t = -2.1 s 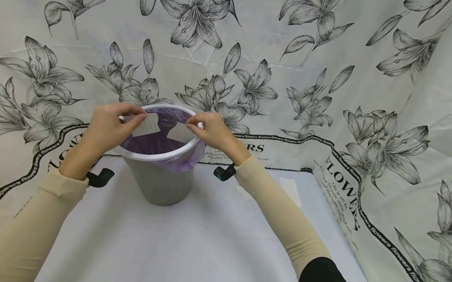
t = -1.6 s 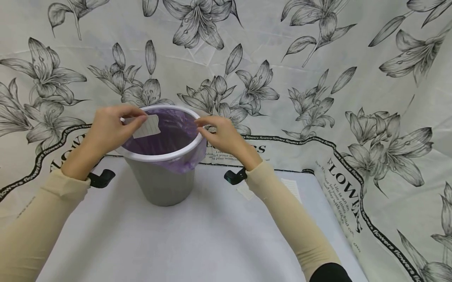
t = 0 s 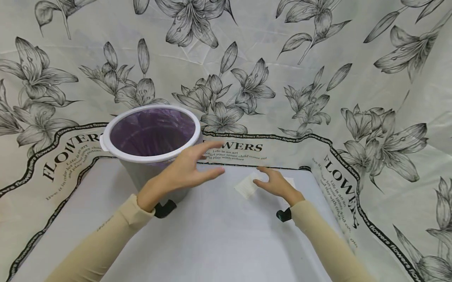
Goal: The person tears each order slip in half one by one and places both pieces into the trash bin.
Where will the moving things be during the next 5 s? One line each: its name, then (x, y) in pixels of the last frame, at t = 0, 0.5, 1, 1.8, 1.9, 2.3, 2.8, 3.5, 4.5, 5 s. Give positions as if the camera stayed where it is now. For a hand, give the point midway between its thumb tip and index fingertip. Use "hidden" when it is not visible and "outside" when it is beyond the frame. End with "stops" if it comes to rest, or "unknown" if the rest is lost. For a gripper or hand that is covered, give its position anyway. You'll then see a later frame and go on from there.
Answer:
white order slip: (248, 186) (248, 186) (248, 186) (248, 186) (248, 186) (249, 185) (242, 191) (226, 205) stops
left hand: (230, 156) (237, 180) (237, 189) (234, 198) (234, 198) (232, 199) (231, 199) (224, 207) stops
right hand: (262, 173) (262, 176) (262, 179) (262, 192) (262, 190) (263, 185) (257, 193) (241, 208) (239, 211) (238, 211)

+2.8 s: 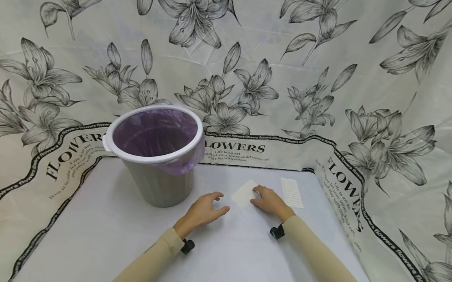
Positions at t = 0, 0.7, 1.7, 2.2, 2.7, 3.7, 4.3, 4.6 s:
white order slip: (244, 193) (228, 207) (227, 209) (226, 210) (223, 213) (223, 218) (219, 222) (220, 221)
left hand: (233, 200) (226, 208) (226, 212) (226, 212) (226, 213) (227, 216) (228, 212) (227, 212)
right hand: (259, 194) (243, 210) (241, 213) (240, 212) (236, 205) stops

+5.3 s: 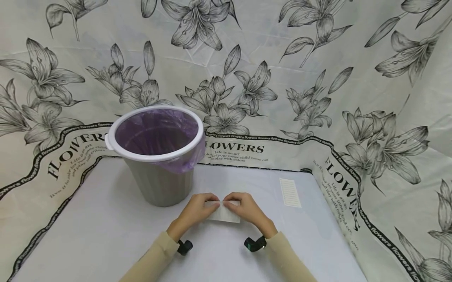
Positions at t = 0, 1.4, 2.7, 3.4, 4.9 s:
white order slip: (222, 212) (217, 223) (212, 222) (214, 211) (225, 205)
left hand: (227, 202) (221, 212) (218, 209) (217, 202) (209, 194)
right hand: (230, 202) (223, 213) (224, 212) (230, 204) (239, 198)

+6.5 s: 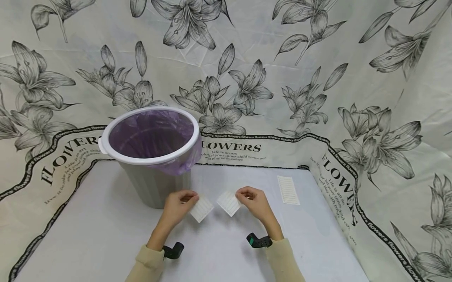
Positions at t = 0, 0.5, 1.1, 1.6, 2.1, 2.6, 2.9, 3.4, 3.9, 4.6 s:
white order slip: (229, 202) (224, 194) (212, 178) (203, 168) (189, 157) (178, 141) (173, 135) (168, 129) (169, 124) (171, 145)
torn half of white order slip: (201, 208) (193, 206) (183, 199) (177, 190) (172, 169) (155, 151) (145, 140) (134, 126) (131, 130) (128, 127)
left hand: (205, 196) (198, 193) (188, 188) (184, 180) (178, 163) (161, 142) (148, 132) (139, 117) (137, 119) (135, 116)
right hand: (243, 194) (237, 185) (226, 170) (218, 159) (203, 146) (188, 131) (185, 124) (180, 121) (177, 116) (179, 117)

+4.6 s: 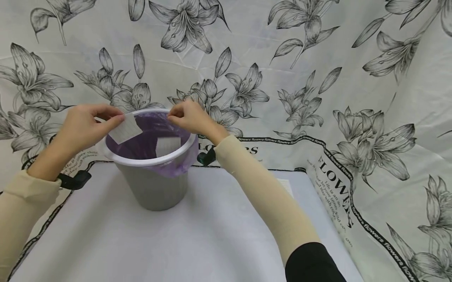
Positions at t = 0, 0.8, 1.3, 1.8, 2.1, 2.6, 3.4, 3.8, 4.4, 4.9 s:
torn half of white order slip: (125, 128) (138, 135) hidden hidden hidden hidden hidden hidden hidden hidden
white order slip: (286, 187) (286, 187) (286, 187) (286, 187) (286, 187) (286, 187) (278, 189) (273, 191) (260, 190) (240, 197)
left hand: (132, 117) (146, 124) (173, 132) (207, 160) (221, 185) (225, 206) (221, 215) stops
right hand: (176, 118) (218, 126) (253, 137) (272, 163) (284, 178) (299, 193) (295, 196) (290, 198) (276, 192) (257, 198)

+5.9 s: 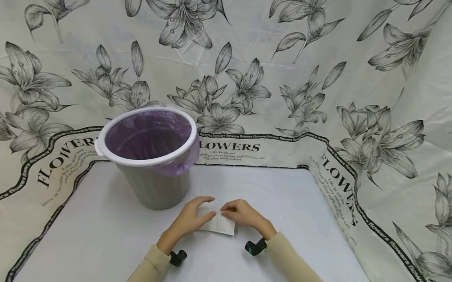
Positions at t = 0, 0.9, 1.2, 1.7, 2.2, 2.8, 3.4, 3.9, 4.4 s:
white order slip: (217, 221) (212, 224) (213, 223) (214, 215) (213, 208) (213, 208) (213, 210) (211, 215) (206, 213)
left hand: (222, 205) (217, 214) (217, 213) (216, 204) (216, 199) (216, 199) (218, 201) (215, 203) (211, 200)
right hand: (228, 212) (221, 216) (222, 214) (223, 203) (225, 196) (222, 199) (220, 201) (218, 204) (223, 201)

